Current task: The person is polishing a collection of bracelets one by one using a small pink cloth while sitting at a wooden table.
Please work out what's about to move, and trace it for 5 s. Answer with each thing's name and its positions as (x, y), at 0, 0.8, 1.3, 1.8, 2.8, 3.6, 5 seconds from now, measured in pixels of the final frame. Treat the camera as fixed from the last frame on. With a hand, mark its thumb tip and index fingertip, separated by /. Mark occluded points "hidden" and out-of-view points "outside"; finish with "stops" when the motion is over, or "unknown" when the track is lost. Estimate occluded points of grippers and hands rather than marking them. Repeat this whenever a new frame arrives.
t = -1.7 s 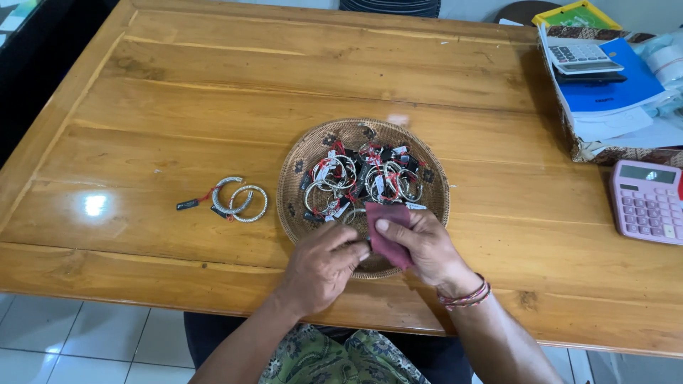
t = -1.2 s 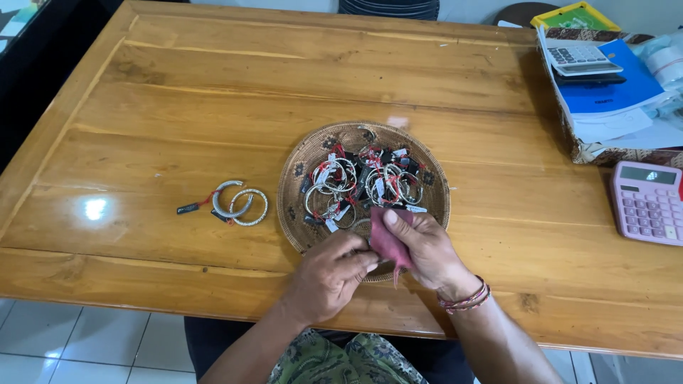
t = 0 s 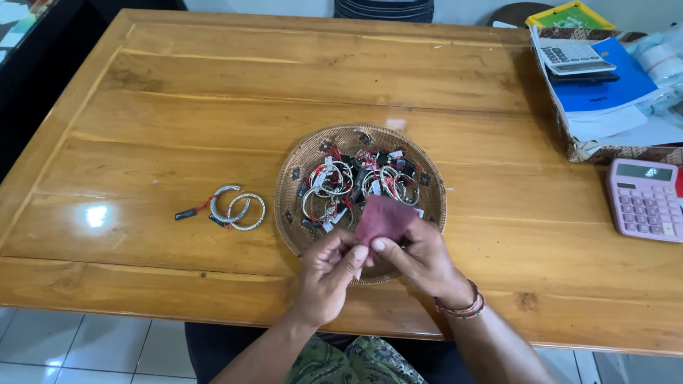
pink polishing cloth: (383, 221) (388, 233) (391, 232) (391, 239) (394, 236) (392, 244) (390, 232)
left hand: (364, 253)/(365, 259) (376, 262)/(383, 263) (373, 260)/(377, 268) (376, 266)/(382, 270) (376, 272)/(376, 277) (377, 277)/(383, 271) (379, 267)/(381, 266)
right hand: (378, 243)/(378, 236) (387, 251)/(387, 224) (398, 228)/(382, 221) (398, 234)/(380, 225) (399, 232)/(389, 233) (397, 250)/(370, 223) (380, 248)/(374, 247)

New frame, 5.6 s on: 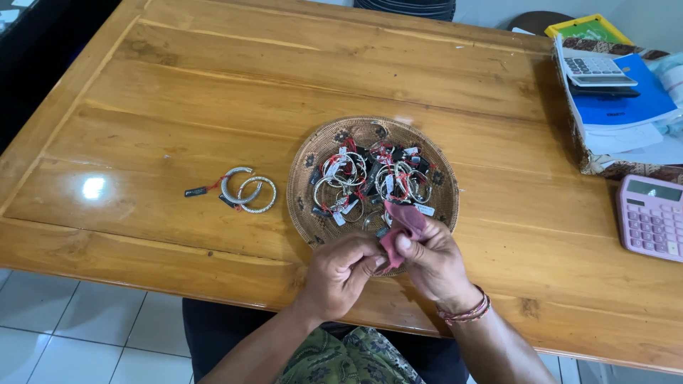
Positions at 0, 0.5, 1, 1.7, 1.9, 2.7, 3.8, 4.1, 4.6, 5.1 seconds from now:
pink polishing cloth: (401, 229) (402, 229) (398, 241) (406, 242) (416, 237) (434, 211) (379, 247) (370, 286) (376, 233) (371, 248)
engraved silver cuff bracelet: (379, 243) (388, 250) (377, 253) (373, 249) (376, 246) (364, 221) (370, 214) (363, 216) hidden hidden
left hand: (386, 258)/(385, 257) (385, 268)/(384, 266) (370, 266)/(374, 272) (375, 268)/(374, 268) (378, 264)/(377, 264) (354, 244)/(355, 246) (358, 237)/(365, 236) (359, 236)/(360, 241) (375, 262)/(385, 252) (370, 268)/(379, 259)
right hand: (399, 241)/(388, 206) (402, 218)/(389, 216) (396, 236)/(395, 243) (391, 256)/(385, 261) (404, 235)/(393, 247) (424, 206)/(412, 201) (379, 250)/(384, 224) (371, 272)/(362, 259) (388, 234)/(375, 227) (381, 257)/(372, 252)

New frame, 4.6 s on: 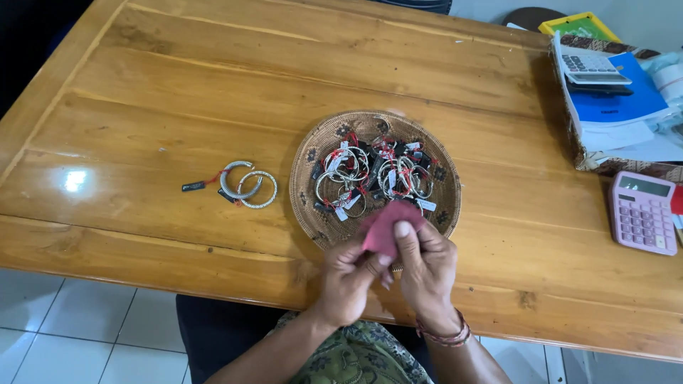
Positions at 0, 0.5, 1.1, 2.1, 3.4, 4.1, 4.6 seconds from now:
pink polishing cloth: (388, 228) (383, 244) (379, 237) (404, 212) (410, 226) (417, 232) (415, 253)
engraved silver cuff bracelet: hidden hidden hidden (381, 231) (386, 244) (390, 254) (388, 267)
left hand: (386, 257)/(396, 247) (382, 263)/(391, 254) (379, 253)/(380, 254) (377, 249)/(375, 247) (377, 262)/(385, 260) (382, 271)/(391, 277) (383, 276)/(382, 288)
right hand: (400, 230)/(386, 222) (394, 252)/(384, 247) (380, 252)/(378, 244) (411, 206)/(386, 205) (402, 233)/(385, 223) (409, 240)/(401, 254) (404, 274)/(402, 268)

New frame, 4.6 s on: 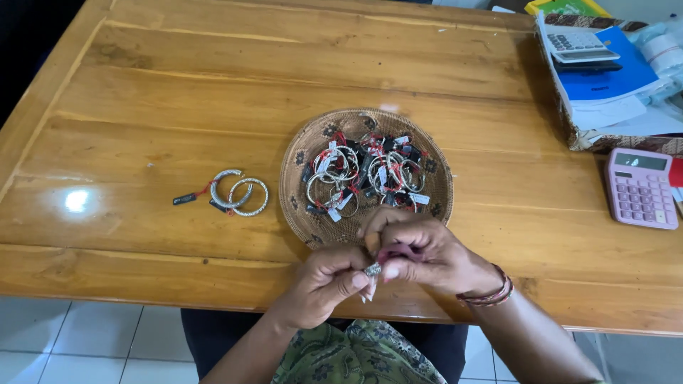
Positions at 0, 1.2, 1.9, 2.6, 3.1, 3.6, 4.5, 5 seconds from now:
pink polishing cloth: (397, 254) (416, 292) (362, 284) (367, 266) (378, 279) (390, 277) (389, 277) (410, 301)
engraved silver cuff bracelet: (372, 269) (346, 246) (352, 258) hidden hidden (371, 273) (372, 257) (379, 294)
left hand: (369, 279)/(370, 289) (325, 242)/(340, 233) (334, 253)/(348, 270) (352, 268)/(357, 285) (375, 285)/(388, 286) (376, 284)/(386, 281) (367, 286)/(371, 284) (370, 312)/(372, 314)
right hand: (385, 276)/(387, 269) (426, 263)/(423, 263) (371, 267)/(370, 278) (374, 263)/(373, 266) (370, 282)/(378, 277) (392, 268)/(388, 282) (381, 281)/(369, 231) (396, 276)/(397, 290)

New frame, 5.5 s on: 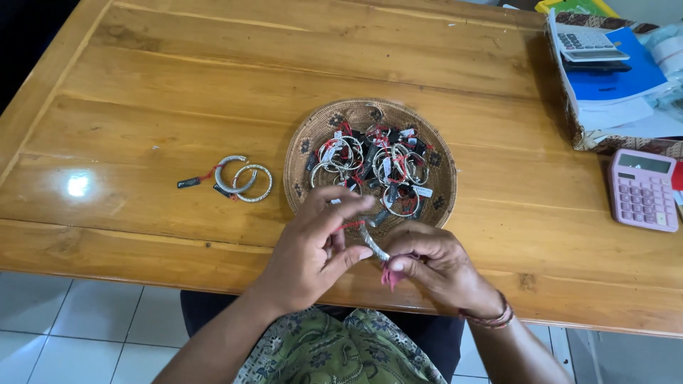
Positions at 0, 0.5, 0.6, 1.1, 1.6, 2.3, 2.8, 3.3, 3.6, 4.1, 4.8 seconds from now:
pink polishing cloth: (393, 274) (390, 255) (389, 254) (384, 260) (366, 243) (386, 240) (382, 247) (393, 230) (390, 234) (390, 217) (390, 219)
engraved silver cuff bracelet: (372, 242) (370, 225) (373, 222) (361, 226) (376, 217) (379, 266) (357, 248) (371, 250) (368, 247) (379, 247) (394, 245)
left hand: (366, 249)/(370, 200) (377, 255)/(374, 254) (377, 264)/(370, 242) (367, 254)/(375, 245) (370, 255)/(382, 250) (381, 276)/(387, 284) (384, 268)/(381, 266) (386, 271)/(385, 268) (382, 265)/(389, 254) (390, 263)/(389, 246) (377, 255)/(386, 250)
right hand: (390, 265)/(382, 265) (378, 252)/(374, 243) (379, 250)/(376, 243) (369, 268)/(373, 242) (375, 244)/(380, 231) (396, 244)/(380, 255) (384, 251)/(382, 256) (398, 233)/(386, 256) (390, 231)/(383, 250) (399, 211)/(391, 241) (388, 207)/(374, 231)

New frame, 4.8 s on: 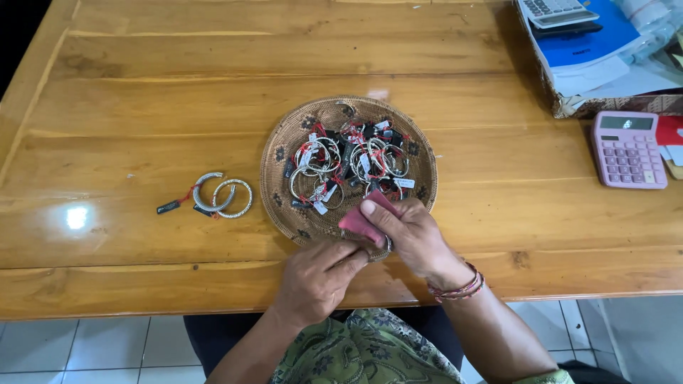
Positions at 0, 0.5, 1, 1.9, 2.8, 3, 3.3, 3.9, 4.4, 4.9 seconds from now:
pink polishing cloth: (367, 219) (383, 246) (363, 231) (374, 239) (395, 271) (358, 273) (353, 251) (356, 239) (382, 237) (385, 237)
engraved silver cuff bracelet: (376, 244) (348, 227) (348, 235) (350, 252) (354, 231) (362, 229) (365, 222) (361, 235) (358, 246) (357, 239)
left hand: (361, 256)/(369, 250) (340, 246)/(350, 246) (346, 254)/(356, 262) (343, 266)/(356, 270) (344, 258)/(353, 255) (364, 263)/(369, 251) (365, 264)/(367, 260) (362, 261)/(370, 251) (377, 269)/(383, 261) (364, 263)/(366, 267)
right hand: (364, 207)/(353, 233) (386, 251)/(377, 222) (370, 227)/(350, 221) (383, 238)/(366, 226) (402, 260)/(391, 254) (361, 248)/(364, 240) (367, 229)/(376, 248) (360, 247)/(360, 226) (384, 237)/(367, 222) (391, 242)/(367, 223)

